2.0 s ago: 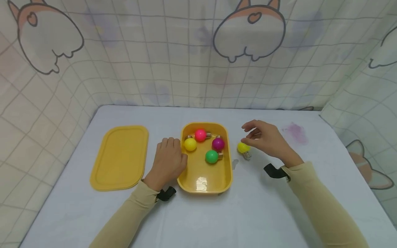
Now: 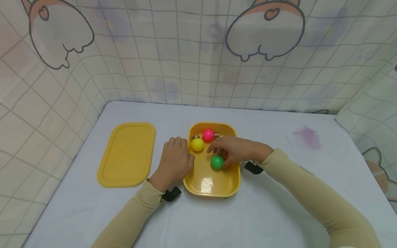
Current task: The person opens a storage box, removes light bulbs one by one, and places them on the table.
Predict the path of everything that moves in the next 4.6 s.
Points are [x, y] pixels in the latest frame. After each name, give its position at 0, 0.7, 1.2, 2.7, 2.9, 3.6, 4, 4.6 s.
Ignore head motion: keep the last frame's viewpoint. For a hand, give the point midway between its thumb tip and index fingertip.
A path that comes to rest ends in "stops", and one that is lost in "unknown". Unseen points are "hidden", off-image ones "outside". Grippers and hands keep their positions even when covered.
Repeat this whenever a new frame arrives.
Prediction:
green light bulb: [217, 163] [212, 163] [211, 165] [217, 160] [220, 159] [232, 153] [238, 151] [250, 145]
right hand: [213, 159] [211, 162] [211, 164] [218, 157] [220, 157] [231, 153] [237, 151] [249, 146]

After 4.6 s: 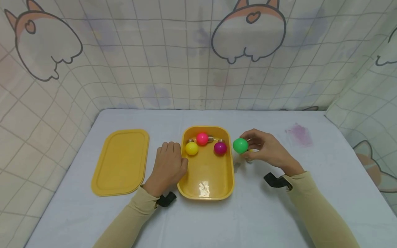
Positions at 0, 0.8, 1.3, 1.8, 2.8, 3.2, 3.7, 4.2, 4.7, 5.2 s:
green light bulb: [241, 145] [252, 141] [256, 141] [258, 142] [255, 145] stops
right hand: [240, 146] [250, 143] [254, 142] [256, 143] [255, 142] [257, 140] [259, 135] [249, 132] [234, 131] [218, 130]

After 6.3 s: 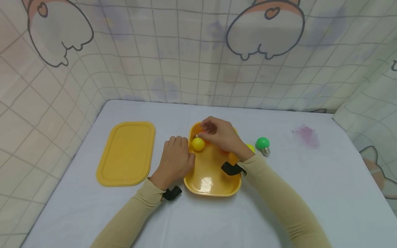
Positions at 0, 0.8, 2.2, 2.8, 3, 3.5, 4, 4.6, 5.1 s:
right hand: [200, 132] [196, 138] [197, 141] [197, 142] [196, 143] [196, 143] [196, 145] [196, 145] [200, 143]

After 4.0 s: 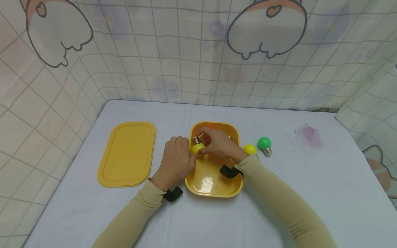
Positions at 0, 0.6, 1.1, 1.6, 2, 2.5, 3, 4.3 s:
yellow light bulb: [198, 147] [199, 148] [204, 146] [207, 147] [211, 147] [220, 147] [233, 146] [270, 147]
right hand: [196, 145] [197, 145] [201, 143] [204, 144] [208, 145] [217, 145] [229, 144] [265, 144]

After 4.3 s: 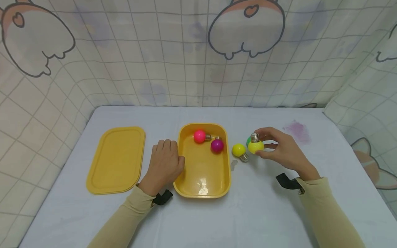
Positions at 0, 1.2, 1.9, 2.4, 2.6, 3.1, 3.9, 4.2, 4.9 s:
yellow light bulb: [256, 145] [257, 159] [254, 158] stops
right hand: [252, 143] [252, 156] [253, 155] [255, 151] [252, 149] [241, 140] [216, 133] [207, 133] [199, 135]

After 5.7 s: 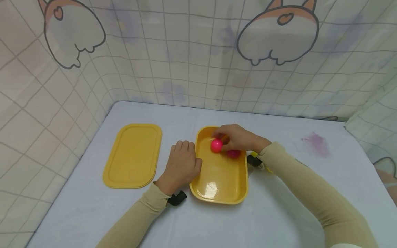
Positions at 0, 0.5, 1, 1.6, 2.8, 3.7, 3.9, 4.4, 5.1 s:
pink light bulb: [216, 145] [216, 147] [216, 147] [219, 144] [233, 143] [256, 138] [263, 137] [280, 138] [290, 147]
right hand: [214, 144] [214, 146] [215, 146] [219, 144] [232, 143] [255, 139] [262, 138] [278, 139] [287, 147]

